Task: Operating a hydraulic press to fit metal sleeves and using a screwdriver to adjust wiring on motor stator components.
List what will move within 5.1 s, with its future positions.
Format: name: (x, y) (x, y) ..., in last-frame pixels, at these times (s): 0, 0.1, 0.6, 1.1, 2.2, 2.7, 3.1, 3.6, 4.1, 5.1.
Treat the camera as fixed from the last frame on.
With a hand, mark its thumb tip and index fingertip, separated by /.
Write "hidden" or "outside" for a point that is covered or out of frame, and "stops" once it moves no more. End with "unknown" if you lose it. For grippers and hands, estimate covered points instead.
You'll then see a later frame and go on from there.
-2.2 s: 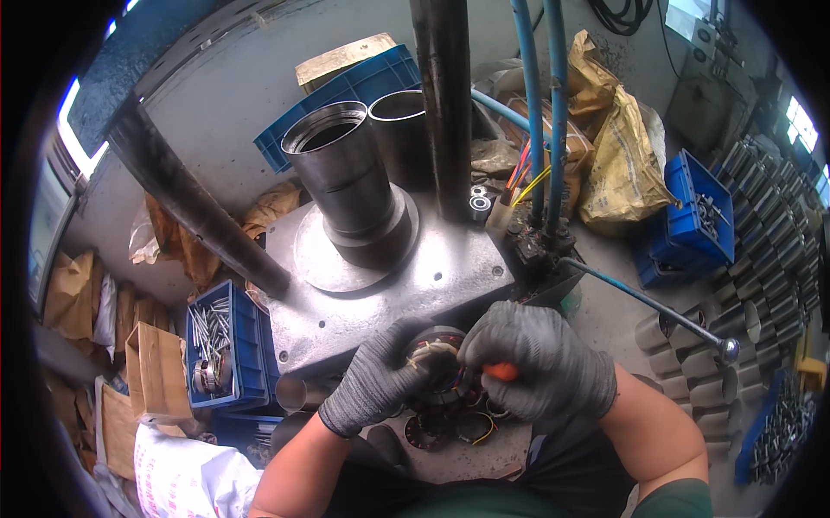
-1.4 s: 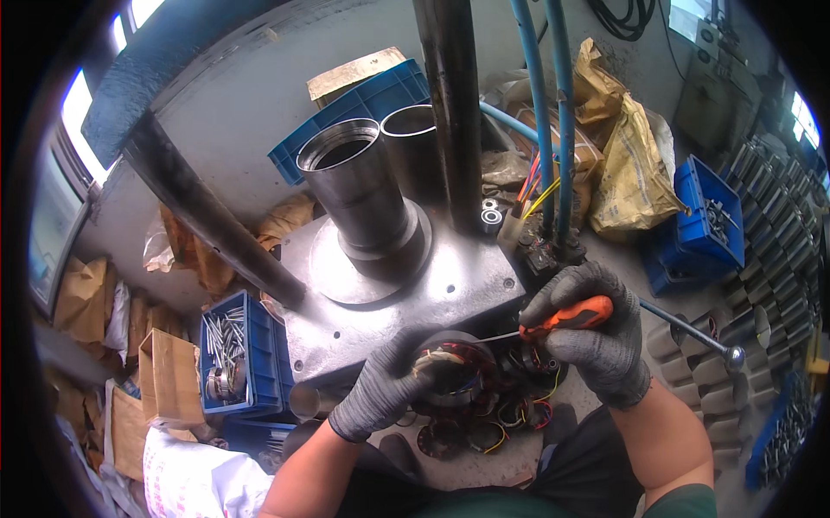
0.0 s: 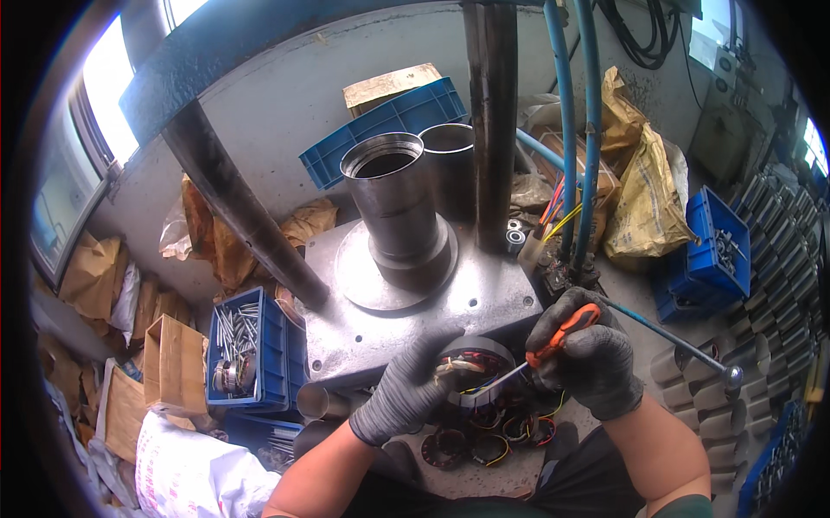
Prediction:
motor stator with red windings: (472, 372) (470, 370) (464, 366) (464, 367) (459, 360) (459, 337) (485, 338) (493, 345) (468, 342) (491, 351)
orange-handled screwdriver: (545, 352) (552, 334) (569, 321) (571, 325) (568, 337) (525, 350) (548, 346) (560, 348) (532, 361) hidden
left hand: (466, 382)/(460, 331) (462, 381)/(460, 329) (446, 373)/(445, 320) (445, 375)/(448, 322) (434, 362)/(443, 328) (434, 354)/(427, 308) (478, 402)/(417, 293) (489, 416)/(450, 306) (435, 358)/(428, 304) (476, 393)/(485, 352)
right hand: (577, 343)/(553, 329) (587, 322)/(565, 308) (601, 310)/(590, 292) (602, 316)/(589, 297) (553, 338)/(561, 323) (508, 363)/(506, 322) (523, 360)/(519, 311) (534, 370)/(527, 309) (513, 373)/(509, 308) (504, 366)/(493, 357)

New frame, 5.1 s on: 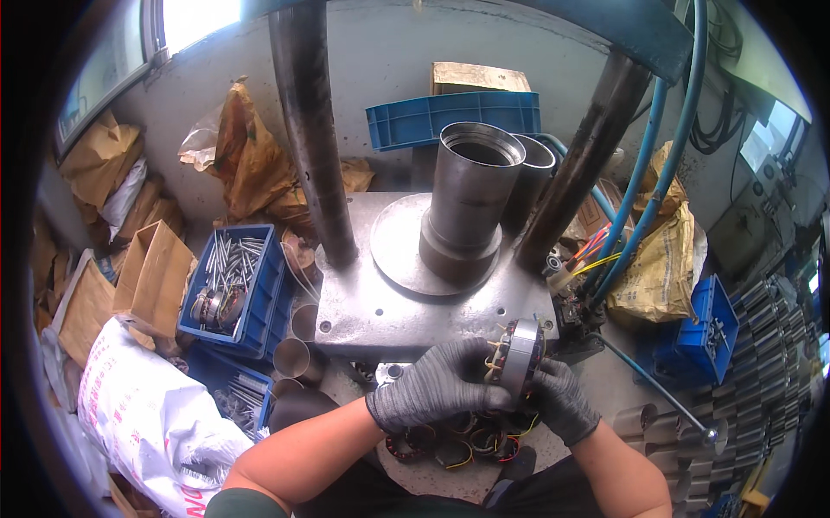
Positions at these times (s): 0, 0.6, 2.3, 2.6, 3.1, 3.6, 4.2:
motor stator with red windings: (517, 361) (521, 345) (486, 186) (444, 97) (485, 112) (500, 131) (491, 126)
orange-handled screwdriver: hidden hidden (542, 318) (514, 322) hidden hidden hidden
left hand: (506, 398)/(517, 362) (499, 360)/(509, 341) (428, 220)/(439, 165) (418, 96)/(407, 105) (459, 134)/(451, 111) (475, 162)/(471, 134) (460, 161)/(455, 140)
right hand: (520, 379)/(509, 368) (530, 363)/(523, 347) (551, 334)/(560, 310) (531, 335)/(534, 306) (523, 336)/(520, 307) (518, 332)/(517, 305) (497, 314)/(491, 297)

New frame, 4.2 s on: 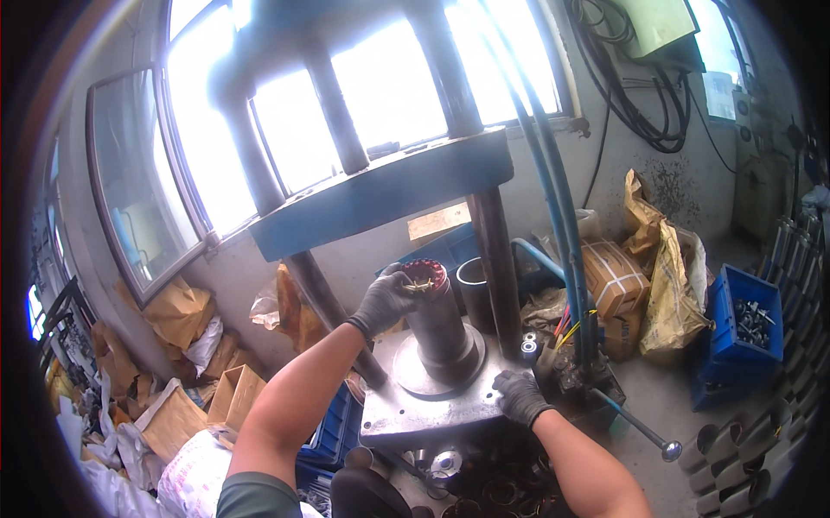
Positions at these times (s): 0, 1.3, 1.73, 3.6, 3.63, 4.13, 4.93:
shiny steel sleeve: hidden hidden (355, 489) (321, 339) (328, 327) (388, 253) (408, 247)
press lever with ball knob: (632, 420) (632, 420) (605, 408) hidden hidden (611, 375) (630, 372)
left hand: (422, 302)/(416, 288) (415, 320)/(405, 285) (342, 459)/(335, 454) (295, 363)/(298, 362) (298, 351)/(300, 350) (354, 252)/(349, 253) (388, 230)/(379, 232)
right hand: (502, 399)/(494, 387) (510, 410)/(499, 408) (572, 454)/(553, 448) (652, 300)/(672, 276) (649, 302)/(668, 277) (658, 298)/(654, 291) (655, 306)/(652, 291)

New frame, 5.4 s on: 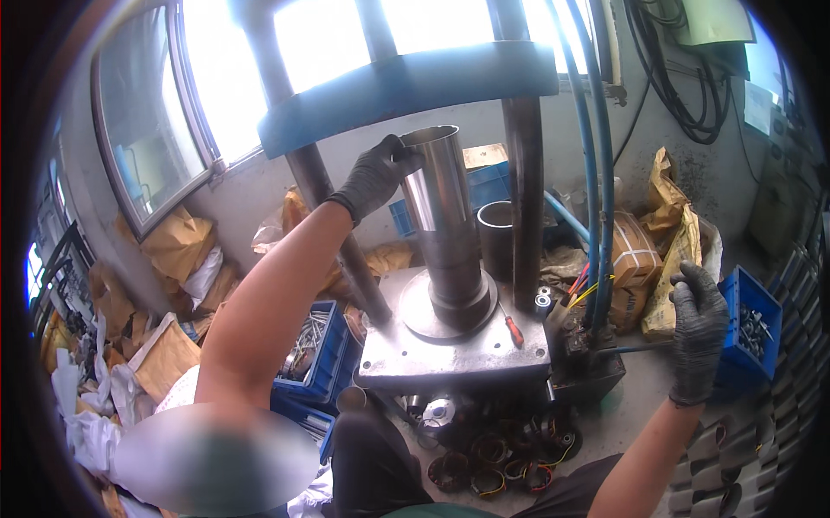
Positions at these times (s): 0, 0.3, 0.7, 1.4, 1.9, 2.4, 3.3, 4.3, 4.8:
press lever with ball knob: (641, 347) (638, 353) (636, 376) (640, 386) (633, 386) (626, 408) (622, 415) (630, 406) (629, 394)
left hand: (417, 160)/(408, 161) (420, 160)/(410, 160) (429, 161)/(417, 159) (426, 158)/(415, 157) (435, 176)/(399, 152) (464, 223)/(428, 197) (411, 200)/(436, 193) (407, 199)/(428, 195) (443, 244)/(413, 218)
right hand: (681, 285)/(681, 269) (673, 304)/(670, 297) (671, 366)/(666, 344) (668, 403)/(663, 391) (660, 416)/(653, 404) (632, 475)/(631, 468) (622, 484)/(625, 482) (639, 473)/(639, 468) (652, 433)/(645, 426)

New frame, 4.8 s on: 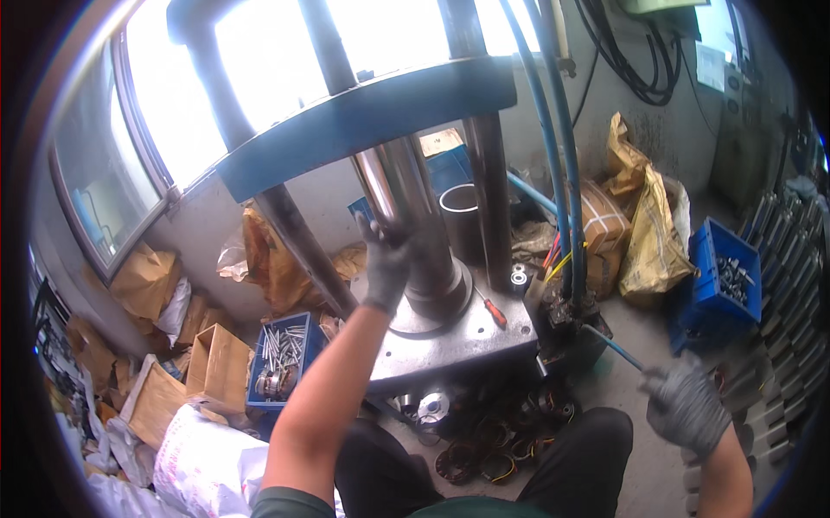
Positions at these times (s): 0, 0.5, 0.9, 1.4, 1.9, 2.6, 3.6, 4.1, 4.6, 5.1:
shiny steel sleeve: (396, 184) (408, 217) stops
press lever with ball knob: (628, 357) (617, 318) (620, 374) (622, 368) (625, 368) (627, 367) stops
left hand: (413, 236)/(379, 213) (454, 318)/(421, 285) (457, 317)/(428, 286) (461, 319)/(441, 292) (463, 321)/(445, 295) stops
right hand: (657, 392)/(650, 386) (663, 291)/(642, 272) (640, 445)/(642, 434) (654, 434)/(652, 427) (654, 430)/(657, 423) (656, 431)/(662, 422) (661, 422)/(652, 412) (663, 422)/(654, 416) (674, 413)/(658, 406) (667, 422)/(655, 415)

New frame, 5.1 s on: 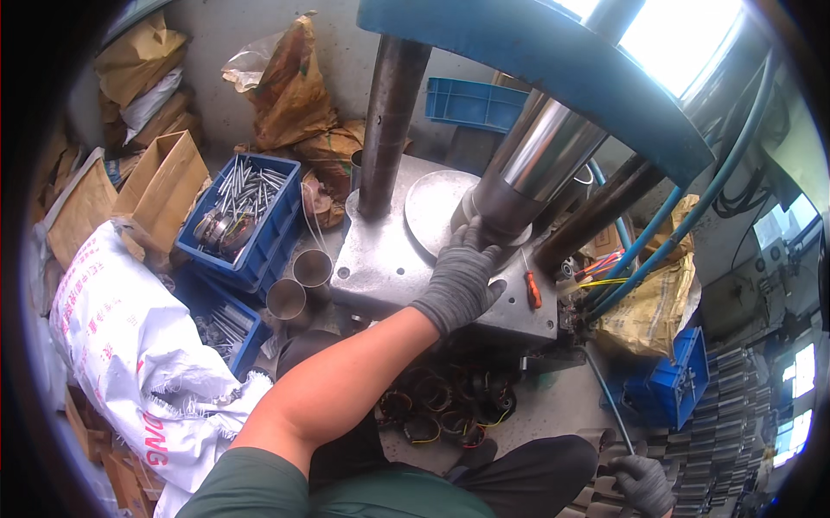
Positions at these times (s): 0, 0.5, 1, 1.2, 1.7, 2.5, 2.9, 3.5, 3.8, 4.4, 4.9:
shiny steel sleeve: (552, 150) (552, 150) (552, 150) (552, 150) (552, 150) (552, 150) (552, 150) (552, 150) (552, 150) (552, 146) (584, 228)
press lever with ball knob: (615, 404) (617, 400) (645, 381) (660, 352) (660, 342) (658, 342) (657, 346) (657, 347) (639, 385) (611, 373) (611, 373)
dark steel cylindrical mandrel: (501, 216) (501, 216) (501, 216) (501, 216) (501, 216) (501, 216) (501, 216) (501, 216) (501, 216) (495, 213) (511, 201)
left hand: (497, 281)/(491, 247) (498, 280)/(493, 246) (497, 284)/(493, 247) (490, 289)/(490, 252) (481, 281)/(483, 243) (475, 327)/(488, 304) (465, 403)/(474, 390) (484, 361)/(498, 329) (497, 389)/(507, 376) (515, 257)/(517, 247) (524, 277)/(532, 266)
right hand: (621, 472)/(614, 462) (628, 468)/(620, 457) (703, 383)/(706, 368) (726, 315)/(729, 300) (723, 300)/(732, 275) (717, 299)/(722, 286) (717, 303)/(721, 293) (719, 306)/(722, 300) (686, 399)/(691, 385) (549, 110)/(551, 105) (552, 277)/(539, 252)

